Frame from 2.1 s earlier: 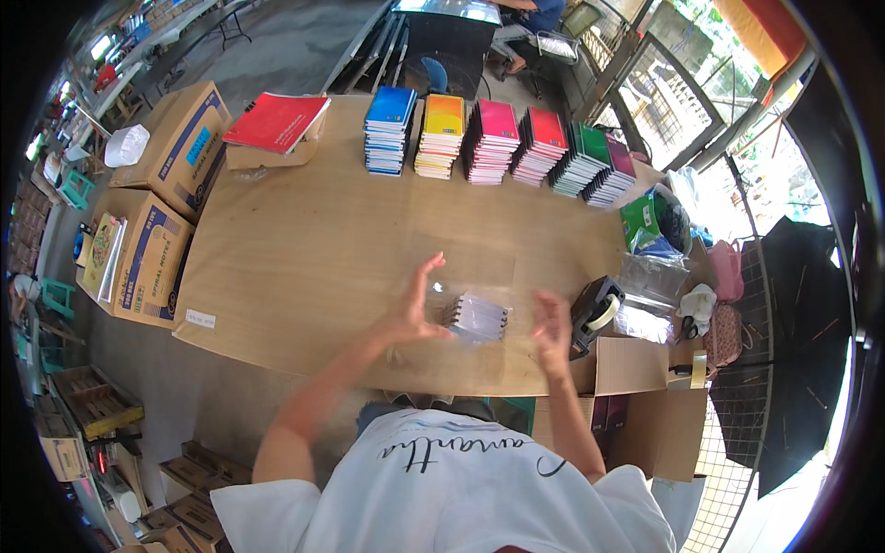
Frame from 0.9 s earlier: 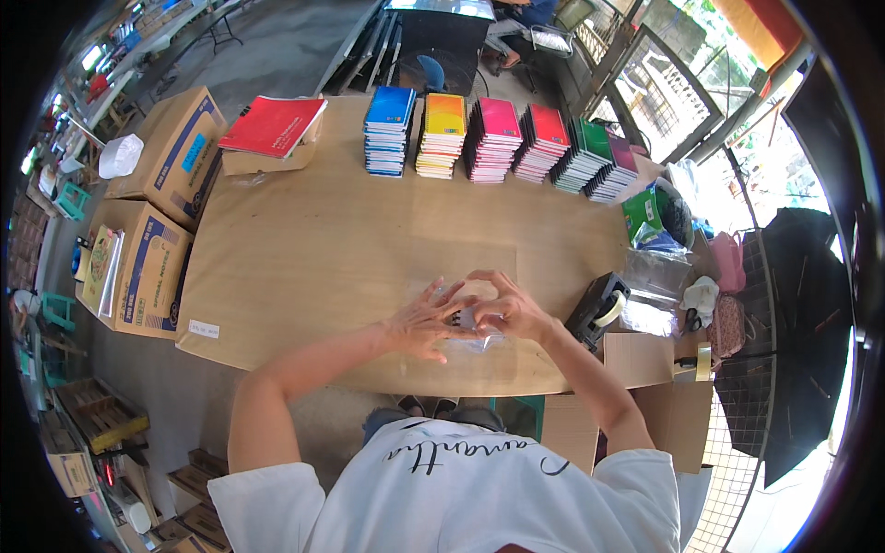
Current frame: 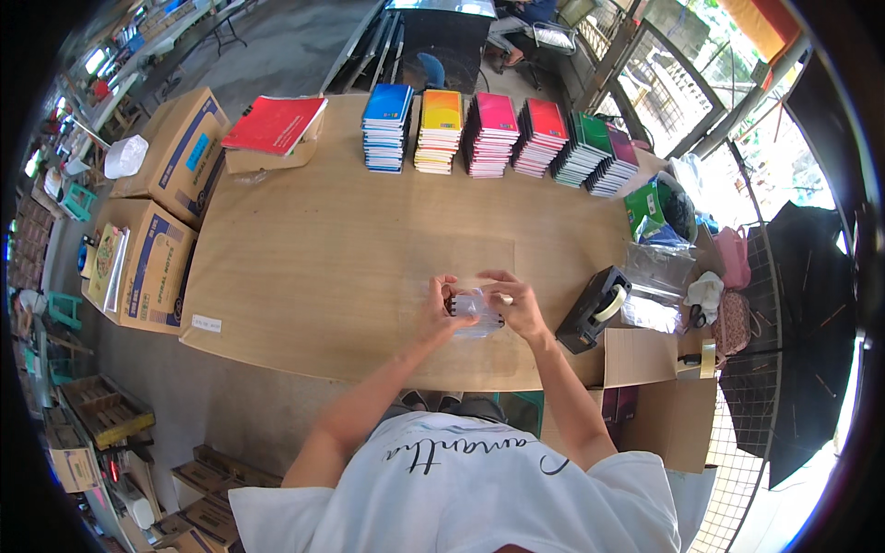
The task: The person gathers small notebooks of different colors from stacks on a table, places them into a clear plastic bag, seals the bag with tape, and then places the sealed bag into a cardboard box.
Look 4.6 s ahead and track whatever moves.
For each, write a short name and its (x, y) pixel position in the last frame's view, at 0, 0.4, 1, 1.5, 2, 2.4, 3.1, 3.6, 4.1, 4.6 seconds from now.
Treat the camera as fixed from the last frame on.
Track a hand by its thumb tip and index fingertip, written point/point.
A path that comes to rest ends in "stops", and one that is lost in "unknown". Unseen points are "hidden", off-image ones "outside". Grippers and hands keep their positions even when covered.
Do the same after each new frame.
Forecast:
plastic-wrapped notebook bundle: (474, 310) (476, 310) (482, 317) (480, 317) (485, 319) (476, 312) (643, 434) (603, 435) hidden hidden
left hand: (476, 316)/(456, 281) (476, 319)/(462, 289) (474, 319)/(472, 319) (474, 319)/(470, 322) (478, 324)/(474, 316) (472, 335)/(460, 277) (428, 376)/(442, 340) (427, 379)/(440, 345) (441, 401)/(456, 370) (414, 374)/(446, 341)
right hand: (491, 299)/(492, 268) (486, 324)/(484, 315) (601, 328)/(598, 334) (537, 344)/(529, 349) (487, 331)/(490, 351) (481, 337)/(491, 335) (637, 447)/(662, 430) (580, 428)/(610, 430) (484, 409)/(487, 365) (523, 395)/(510, 360)

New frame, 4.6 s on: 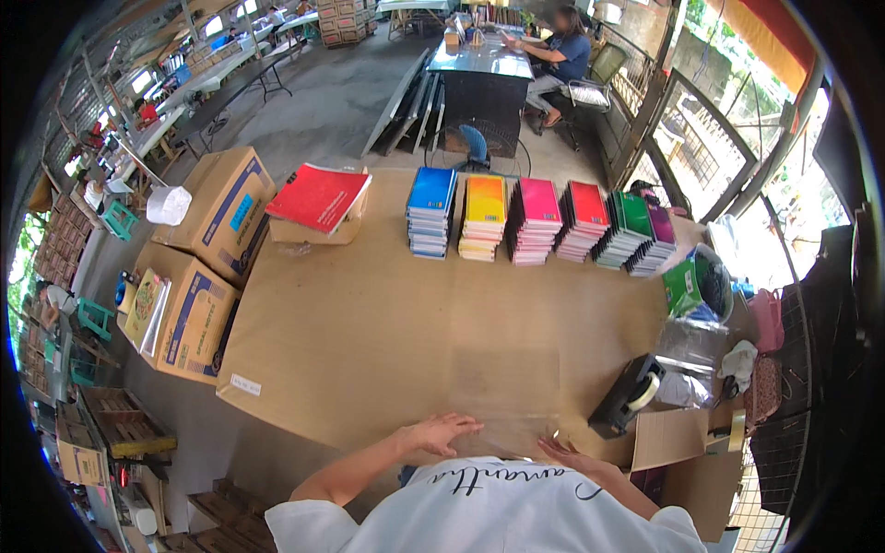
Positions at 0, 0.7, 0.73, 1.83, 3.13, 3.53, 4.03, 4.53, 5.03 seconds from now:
bunch of assorted small notebooks: hidden (420, 181) (420, 178) (469, 243) (522, 245) (528, 257) (534, 271) (536, 286) (539, 364)
left hand: (448, 454)/(481, 425) (414, 203)/(377, 186) (411, 197)/(372, 182) (452, 238)/(460, 231) (495, 240)/(505, 232) (517, 251)/(516, 242) (522, 269)/(524, 260) (526, 287)/(526, 276) (530, 386)/(537, 351)
right hand: (551, 476)/(542, 444) (429, 181)/(445, 161) (427, 178)/(444, 157) (544, 199)/(559, 202) (574, 221)/(579, 217) (647, 220)/(655, 215) (636, 239)/(643, 240) (667, 229)/(670, 221) (596, 320)/(575, 320)

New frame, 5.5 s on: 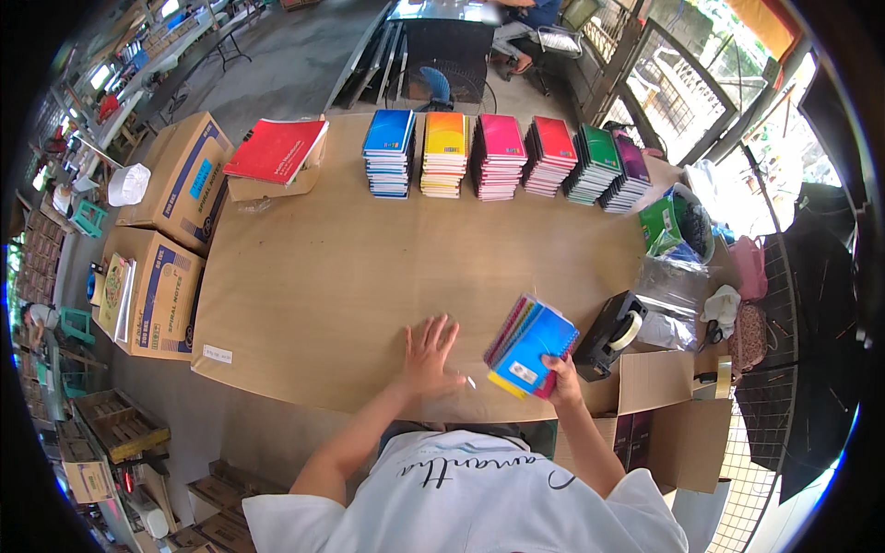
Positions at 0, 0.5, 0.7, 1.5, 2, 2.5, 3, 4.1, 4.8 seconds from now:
bunch of assorted small notebooks: (531, 347) (476, 330) (478, 334) (487, 345) (484, 327) (474, 323) (474, 323) (477, 322) (467, 321)
clear plastic wrapping sheet: (463, 362) (478, 356) (478, 356) (477, 358) (470, 351) (473, 353) (477, 335) (489, 313) (470, 323)
left hand: (459, 384)/(455, 327) (477, 362)/(461, 296) (477, 366)/(459, 299) (462, 400)/(452, 368) (460, 406)/(454, 376) (454, 391)/(451, 380) (441, 338)/(440, 328) (496, 369)/(495, 329) (500, 362)/(496, 322)
right hand: (545, 359)/(540, 334) (478, 366)/(507, 298) (479, 366)/(512, 297) (469, 342)/(482, 316) (458, 329)/(469, 305) (478, 341)/(486, 316) (531, 338)/(527, 333) (487, 278)/(488, 265) (481, 308)/(476, 308)

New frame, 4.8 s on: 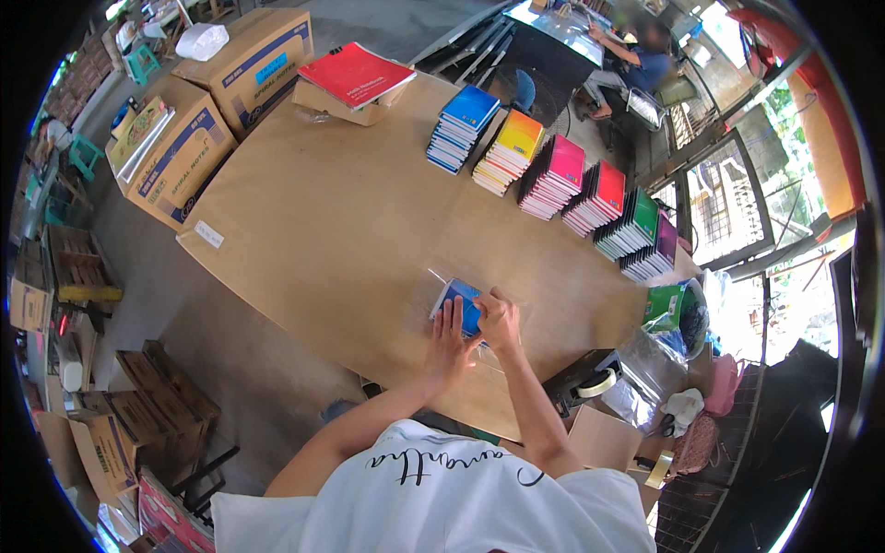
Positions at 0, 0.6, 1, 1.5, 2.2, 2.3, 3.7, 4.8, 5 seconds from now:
bunch of assorted small notebooks: (463, 310) (472, 307) (476, 311) (472, 314) (473, 313) (471, 313) (481, 325) (480, 335) (479, 334)
clear plastic wrapping sheet: (466, 312) (478, 313) (480, 317) (473, 317) (481, 320) (479, 319) (480, 318) (479, 338) (479, 337)
left hand: (474, 362)/(489, 324) (476, 337)/(471, 303) (440, 339)/(458, 313) (448, 332)/(469, 307) (448, 331)/(469, 307) (447, 331)/(468, 307) (479, 363)/(459, 311) (433, 333)/(482, 341) (431, 338)/(484, 349)
right hand: (481, 305)/(476, 302) (470, 313)/(468, 311) (465, 335)/(473, 310) (497, 328)/(495, 311) (572, 402)/(567, 406) (565, 409)/(560, 411) (468, 345)/(506, 304) (511, 342)/(509, 337) (491, 331)/(500, 299)

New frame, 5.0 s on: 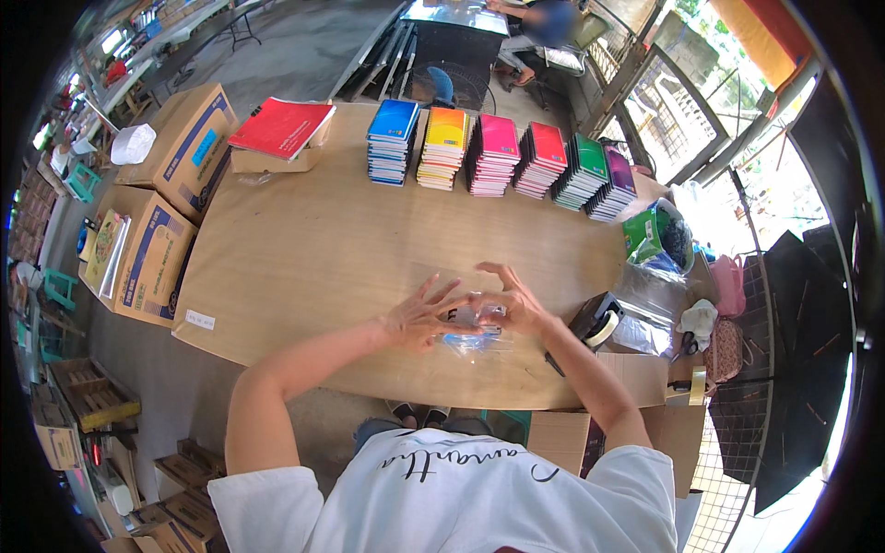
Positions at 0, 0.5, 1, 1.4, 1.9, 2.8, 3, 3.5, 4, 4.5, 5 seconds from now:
bunch of assorted small notebooks: (470, 322) (475, 315) (475, 316) (478, 317) (480, 321) (475, 318) (485, 321) (494, 311) (479, 326) (479, 326) (468, 321)
clear plastic wrapping sheet: (472, 325) (474, 318) (475, 319) (478, 320) (480, 324) (474, 321) (487, 324) (494, 307) (480, 323) (480, 323) (468, 320)
left hand: (429, 342)/(480, 334) (478, 346)/(482, 312) (481, 319)/(464, 284) (481, 322)/(474, 290) (473, 323)/(468, 320) (474, 324)/(474, 287) (476, 329)/(507, 283) (459, 348)/(451, 298) (465, 327)/(477, 278) (456, 347)/(434, 314) (434, 344)/(444, 319)
right hand: (480, 315)/(476, 283) (477, 316)/(498, 256) (478, 310)/(492, 258) (493, 308)/(493, 292) (588, 354)/(586, 358) (476, 336)/(478, 352) (448, 356)/(449, 363) (476, 337)/(507, 298) (548, 337)/(551, 299) (503, 357)/(512, 305) (504, 323)/(494, 317)

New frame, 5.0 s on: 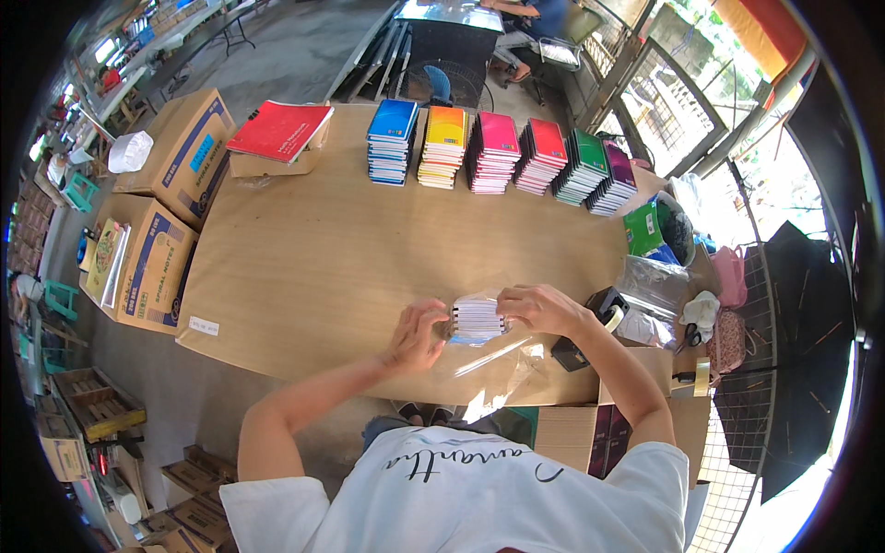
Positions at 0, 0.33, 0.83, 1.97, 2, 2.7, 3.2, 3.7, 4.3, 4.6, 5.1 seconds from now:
bunch of assorted small notebooks: (477, 319) (478, 319) (483, 318) (483, 320) (483, 321) (495, 324) (494, 328) (505, 341) (597, 432) hidden hidden
clear plastic wrapping sheet: (477, 318) (478, 318) (483, 317) (483, 320) (483, 321) (496, 324) (494, 328) (505, 341) (597, 432) hidden hidden
clear plastic wrapping sheet: (495, 365) (495, 365) (495, 365) (495, 365) (495, 365) (495, 365) (495, 365) (495, 365) (495, 365) (522, 360) (481, 358)
left hand: (441, 343)/(451, 318) (442, 339)/(468, 322) (435, 345)/(478, 331) (482, 326)/(474, 299) (482, 327)/(476, 303) (477, 330)/(472, 329) (478, 333)/(477, 317) (458, 370)/(452, 327) (432, 388)/(459, 336) (448, 414)/(460, 365) (424, 414)/(455, 361)
right hand: (511, 320)/(501, 314) (506, 320)/(503, 314) (510, 320)/(509, 315) (485, 320)/(484, 310) (486, 324)/(485, 314) (568, 362)/(560, 364) (486, 333)/(493, 350) (505, 346)/(493, 343) (576, 439)/(594, 427) (648, 451)/(662, 413) (505, 419)/(504, 359)

